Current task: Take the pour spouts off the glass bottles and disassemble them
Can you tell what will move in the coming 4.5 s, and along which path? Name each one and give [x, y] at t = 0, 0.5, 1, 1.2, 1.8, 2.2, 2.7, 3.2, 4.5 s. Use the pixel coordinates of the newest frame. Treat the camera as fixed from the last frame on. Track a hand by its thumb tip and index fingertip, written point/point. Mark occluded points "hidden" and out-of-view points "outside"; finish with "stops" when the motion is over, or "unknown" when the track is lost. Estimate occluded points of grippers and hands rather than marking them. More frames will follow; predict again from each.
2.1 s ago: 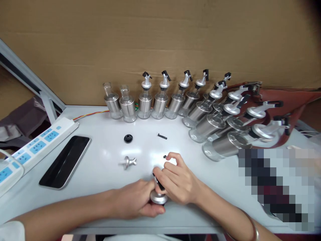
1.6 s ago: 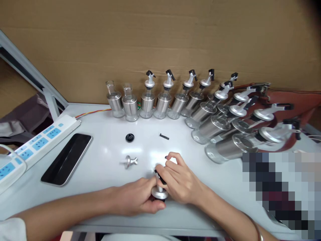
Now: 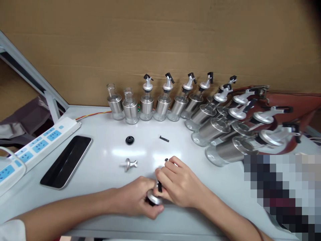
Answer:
silver spout body: [155, 196] [155, 187] [156, 187] [155, 188] [156, 186] [155, 186] [155, 186] [154, 181] [156, 186]
black spout lever: [160, 186] [173, 150] [173, 145] [168, 146] [168, 147] [167, 148] [168, 146] stops
black spout lever: [164, 139] [164, 139] [164, 139] [164, 139] [168, 142] stops
black rubber stopper: [150, 202] [147, 192] [147, 193] [146, 193] [147, 191] [146, 191] [146, 191] [146, 188] [147, 186]
left hand: [159, 210]/[151, 201] [163, 202]/[157, 193] [162, 202]/[158, 192] [162, 201]/[158, 192] [160, 198]/[159, 185] [160, 198]/[159, 188] [161, 198]/[159, 188] [159, 196]/[153, 178] [157, 192]/[152, 184]
right hand: [155, 184]/[162, 184] [177, 144]/[175, 148] [178, 147]/[175, 146] [175, 148]/[171, 147] [175, 147]/[170, 143] [173, 150]/[170, 152] [173, 151]/[171, 148] [174, 151]/[171, 152] [161, 176]/[161, 185]

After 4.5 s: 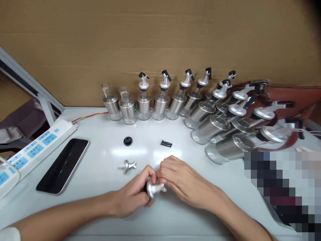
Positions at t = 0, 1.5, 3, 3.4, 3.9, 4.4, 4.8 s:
silver spout body: [155, 189] [156, 182] [155, 181] [155, 176] [158, 177] [161, 184] [162, 184]
black rubber stopper: [146, 189] [147, 185] [147, 184] [147, 177] [151, 175] [153, 183] [154, 183]
silver spout body: [128, 166] [128, 166] [128, 166] [128, 166] [125, 159] [128, 158] [128, 158]
left hand: [157, 194]/[151, 186] [156, 193]/[152, 184] [159, 190]/[152, 181] [150, 176]/[154, 175] [151, 176]/[149, 177] [154, 178]/[149, 188] [155, 176]/[145, 189]
right hand: [160, 178]/[160, 187] [172, 156]/[167, 161] [171, 159]/[167, 159] [163, 177]/[158, 176] [157, 180]/[163, 186] [164, 181]/[175, 198] [164, 191]/[169, 185]

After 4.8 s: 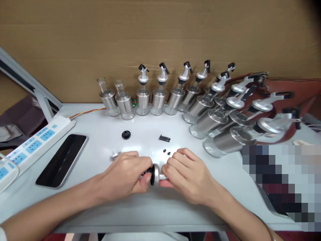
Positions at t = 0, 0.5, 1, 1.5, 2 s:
silver spout body: [159, 175] [160, 174] [157, 180] [157, 175] [155, 191]
black rubber stopper: [151, 175] [152, 173] [148, 178] [149, 175] [144, 188]
left hand: [151, 168]/[142, 181] [154, 180]/[150, 170] [149, 178]/[139, 181] [141, 164]/[131, 174] [135, 174]/[124, 190]
right hand: [160, 182]/[166, 177] [161, 167]/[172, 187] [159, 189]/[163, 189] [162, 179]/[162, 173] [160, 198]/[165, 202]

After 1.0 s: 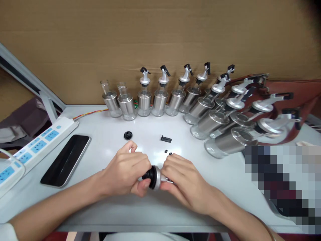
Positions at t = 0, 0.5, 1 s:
silver spout body: [159, 178] [158, 174] [157, 189]
black rubber stopper: [150, 176] [151, 173] [146, 185]
left hand: [151, 175]/[141, 179] [144, 163]/[134, 172] [138, 172]/[127, 187]
right hand: [161, 186]/[165, 188] [164, 177]/[164, 172] [162, 194]/[167, 200]

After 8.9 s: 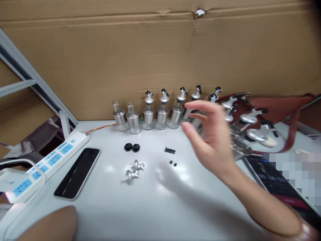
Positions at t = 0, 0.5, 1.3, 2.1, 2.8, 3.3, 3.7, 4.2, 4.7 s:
glass bottle with steel sleeve: [148, 118] [148, 118] [151, 119] [168, 195] [172, 200] [171, 200] [172, 199] [172, 199] [170, 195]
silver pour spout with black lever and stopper: [149, 98] [149, 98] [156, 100] [173, 156] [175, 158] [173, 156] [175, 155] [177, 149] [185, 139]

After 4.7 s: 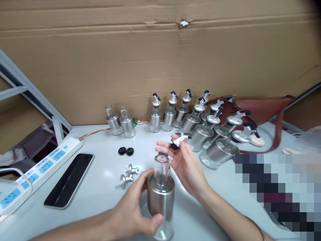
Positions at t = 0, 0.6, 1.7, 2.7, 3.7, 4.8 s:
glass bottle with steel sleeve: [161, 199] [146, 125] [143, 123] stops
silver pour spout with black lever and stopper: [179, 141] [198, 131] [190, 136] [190, 136] [163, 174] [156, 190]
left hand: [161, 218]/[157, 171] [148, 132]/[143, 118] [136, 132]/[136, 121] [140, 136]/[142, 126] [166, 193]/[168, 185] [171, 203]/[160, 209]
right hand: [181, 139]/[173, 138] [201, 130]/[190, 128] [194, 136]/[183, 136] [193, 135]/[181, 138] [162, 173]/[160, 169] [154, 182]/[161, 183]

